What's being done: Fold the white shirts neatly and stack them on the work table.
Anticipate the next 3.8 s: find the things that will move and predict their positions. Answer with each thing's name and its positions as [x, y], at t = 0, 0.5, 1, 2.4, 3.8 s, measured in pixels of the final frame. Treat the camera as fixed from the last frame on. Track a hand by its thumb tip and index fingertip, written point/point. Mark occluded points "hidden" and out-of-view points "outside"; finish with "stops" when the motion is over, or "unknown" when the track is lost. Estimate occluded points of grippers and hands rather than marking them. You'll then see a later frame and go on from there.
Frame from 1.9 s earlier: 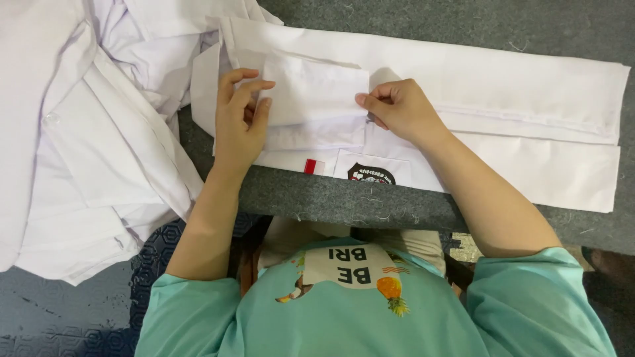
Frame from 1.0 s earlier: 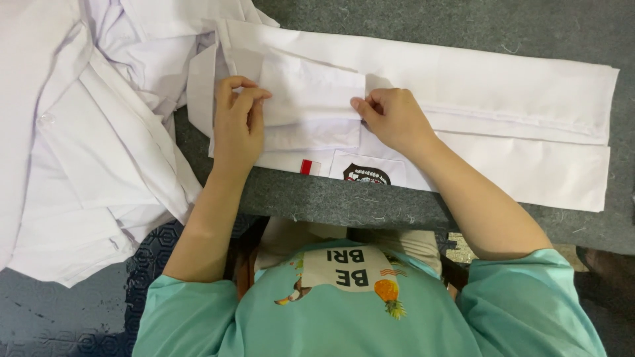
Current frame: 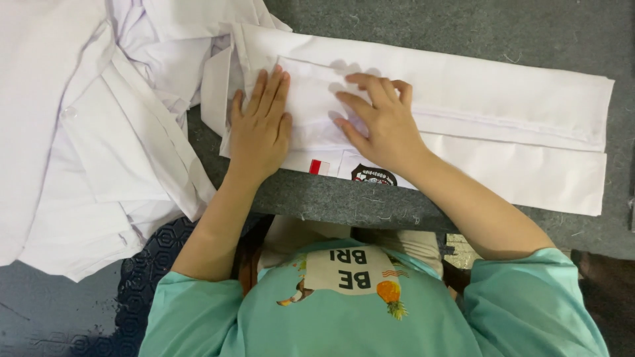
left hand: [284, 114]/[286, 76] [286, 113]/[288, 77] [287, 115]/[289, 78] [319, 96]/[311, 61] [291, 68]/[263, 31]
right hand: [334, 121]/[337, 94] [322, 118]/[324, 121] [448, 8]/outside [317, 107]/[321, 72] [530, 100]/[556, 74]

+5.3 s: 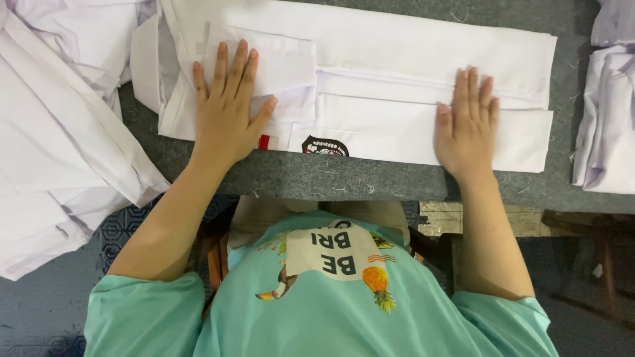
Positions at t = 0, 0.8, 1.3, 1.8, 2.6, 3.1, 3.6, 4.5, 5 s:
white shirt with black crest and red flag patch: [353, 87] [355, 84] [356, 86] [355, 86] [379, 63] [379, 52] [371, 57] [343, 83] [338, 85]
left hand: [273, 99]/[253, 50] [226, 96]/[209, 57] [160, 95]/[123, 82] [177, 102]/[148, 80] outside [315, 65]/outside [341, 147]/[341, 131] [287, 217]/[286, 208] [261, 260]/[247, 249]
right hand: [446, 101]/[465, 69] [531, 113]/[550, 88] [528, 85]/[549, 97] [536, 76]/[540, 80] [469, 217]/[484, 189] [500, 224]/[487, 227] [454, 118]/[467, 112] [373, 217]/[375, 206] [400, 239]/[400, 232]

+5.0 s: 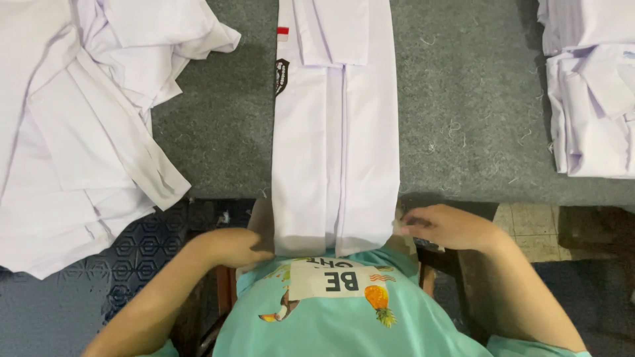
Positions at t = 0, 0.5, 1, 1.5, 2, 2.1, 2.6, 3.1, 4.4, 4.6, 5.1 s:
white shirt with black crest and red flag patch: [336, 94] [336, 94] [333, 91] [335, 58] [336, 66] stops
left hand: [274, 256]/[259, 251] [289, 1]/outside outside outside outside outside outside outside outside outside outside
right hand: [403, 226]/[404, 225] [392, 15]/[388, 26] outside outside outside outside outside outside outside outside outside

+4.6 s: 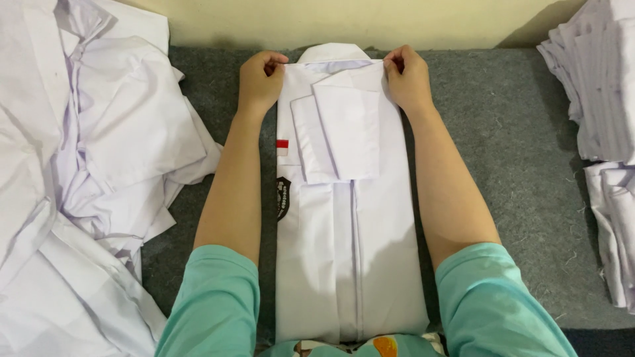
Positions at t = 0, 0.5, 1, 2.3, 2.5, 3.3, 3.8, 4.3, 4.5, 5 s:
white shirt with black crest and red flag patch: [345, 198] [345, 198] [347, 197] [345, 196] [345, 195] [346, 196] [340, 212] [339, 246] [343, 244] [346, 251]
left hand: [278, 66]/[289, 62] [281, 61]/[288, 58] [346, 99]/[329, 67] [356, 95]/[340, 54] [343, 90]/[324, 63] [346, 89]/[312, 62] [336, 206]/[317, 165] outside/[340, 340] outside [300, 353]/[327, 355]
right hand: [391, 61]/[387, 63] [389, 59]/[389, 55] [350, 78]/[357, 56] [356, 65]/[375, 31] [342, 81]/[352, 57] [342, 84]/[364, 62] [348, 185]/[370, 146] [351, 351]/[352, 301] outside/[354, 354] [410, 354]/[384, 346]

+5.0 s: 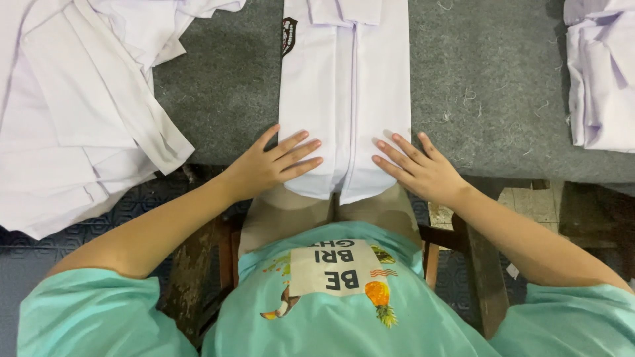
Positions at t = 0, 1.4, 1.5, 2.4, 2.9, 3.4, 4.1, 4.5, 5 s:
left hand: [298, 166]/[323, 161] [314, 107]/[317, 103] [314, 108]/[313, 100] [358, 155]/[358, 109] [356, 132]/[349, 88] [354, 144]/[355, 100] [278, 156]/[274, 149] [280, 151]/[275, 149] [280, 146]/[275, 141]
right hand: [395, 169]/[373, 157] [392, 117]/[387, 113] [392, 117]/[388, 112] [406, 145]/[405, 120] [401, 123]/[406, 102] [352, 143]/[352, 105] [417, 158]/[414, 154] [413, 159]/[413, 156] [410, 158]/[410, 160]

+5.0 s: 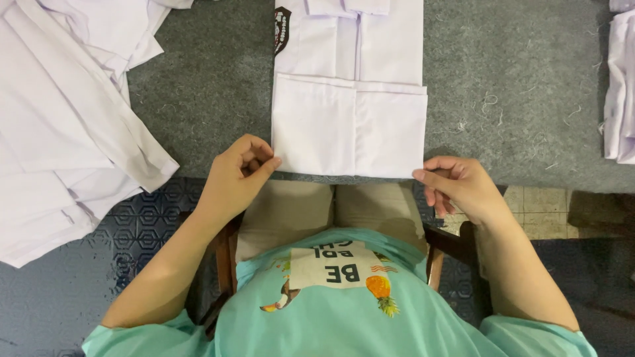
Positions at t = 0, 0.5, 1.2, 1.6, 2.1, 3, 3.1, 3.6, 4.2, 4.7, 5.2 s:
left hand: [274, 164]/[269, 159] [274, 156]/[268, 142] [271, 159]/[263, 123] [324, 146]/[317, 108] [346, 160]/[338, 110] [294, 115]/[294, 115] [266, 91]/[266, 96] [280, 108]/[282, 103] [254, 86]/[254, 92] [230, 79]/[234, 58] [271, 76]/[273, 80]
right hand: [418, 176]/[417, 177] [424, 168]/[420, 182] [425, 145]/[422, 145] [398, 142]/[409, 110] [364, 144]/[396, 97] [419, 100]/[424, 84] [418, 101]/[424, 85] [418, 100]/[421, 88] stops

